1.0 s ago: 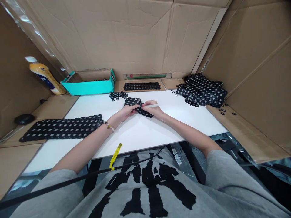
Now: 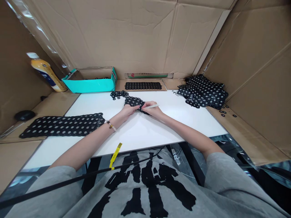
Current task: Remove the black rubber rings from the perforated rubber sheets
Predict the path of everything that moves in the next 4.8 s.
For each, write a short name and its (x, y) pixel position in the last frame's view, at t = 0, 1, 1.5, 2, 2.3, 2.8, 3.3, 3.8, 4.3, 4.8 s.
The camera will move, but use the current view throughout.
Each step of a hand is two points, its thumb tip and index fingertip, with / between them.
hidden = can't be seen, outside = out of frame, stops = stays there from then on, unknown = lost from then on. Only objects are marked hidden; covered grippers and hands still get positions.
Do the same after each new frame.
white pen-shaped pick tool: (151, 107) (156, 102) (155, 102) (152, 106) (152, 105) (154, 105) (153, 105) (151, 108) (153, 105) (155, 103)
right hand: (142, 109)/(143, 110) (145, 105)/(146, 106) (145, 106)/(146, 106) (144, 108)/(143, 109) (144, 108)/(144, 109) (143, 108)/(144, 109) (144, 108)/(144, 109) (142, 111)/(142, 111) (144, 109)/(143, 110) (146, 109)/(146, 110)

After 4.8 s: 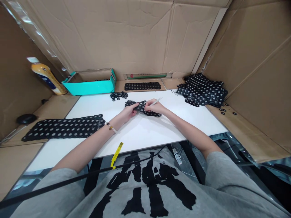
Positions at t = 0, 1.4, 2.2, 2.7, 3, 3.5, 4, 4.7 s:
right hand: (146, 109)/(146, 110) (144, 107)/(144, 108) (143, 109)/(143, 109) (142, 109)/(142, 111) (144, 110)/(144, 111) (144, 104)/(146, 104) (145, 106)/(146, 105) (144, 107)/(144, 108)

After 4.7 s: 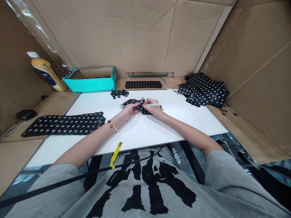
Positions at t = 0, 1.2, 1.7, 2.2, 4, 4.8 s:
white pen-shaped pick tool: (153, 105) (153, 105) (156, 99) (155, 102) (154, 106) (156, 100)

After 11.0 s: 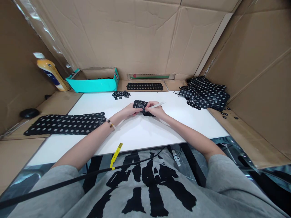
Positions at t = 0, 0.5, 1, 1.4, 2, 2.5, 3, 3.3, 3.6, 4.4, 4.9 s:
left hand: (144, 111)/(139, 110) (143, 110)/(141, 107) (142, 107)/(139, 109) (144, 108)/(142, 109) (145, 109)/(140, 110) (144, 108)/(141, 109) (144, 112)/(141, 110) (144, 111)/(141, 109) (143, 110)/(140, 109) (143, 107)/(140, 109) (142, 105)/(138, 107)

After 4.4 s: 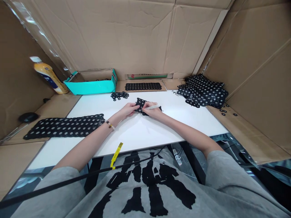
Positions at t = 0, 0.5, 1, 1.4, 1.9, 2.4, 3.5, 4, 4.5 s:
black perforated rubber sheet: (143, 107) (145, 109) (145, 109) (145, 109) (143, 109) (143, 108) (142, 109) (137, 108) (121, 116)
white pen-shaped pick tool: (152, 107) (155, 103) (155, 102) (154, 104) (153, 106) (152, 106) (150, 107) (161, 94) (156, 100)
left hand: (141, 107)/(139, 109) (140, 105)/(136, 107) (140, 105)/(137, 108) (139, 105)/(137, 108) (140, 105)/(136, 109) (140, 111)/(138, 109) (140, 109)/(136, 108) (119, 101)/(113, 105) (115, 106)/(116, 105)
right hand: (143, 109)/(144, 110) (143, 104)/(147, 105) (144, 104)/(146, 104) (145, 105)/(145, 104) (143, 107)/(144, 107) (143, 108)/(144, 108) (141, 110)/(142, 110) (155, 97)/(151, 94) (145, 110)/(144, 105)

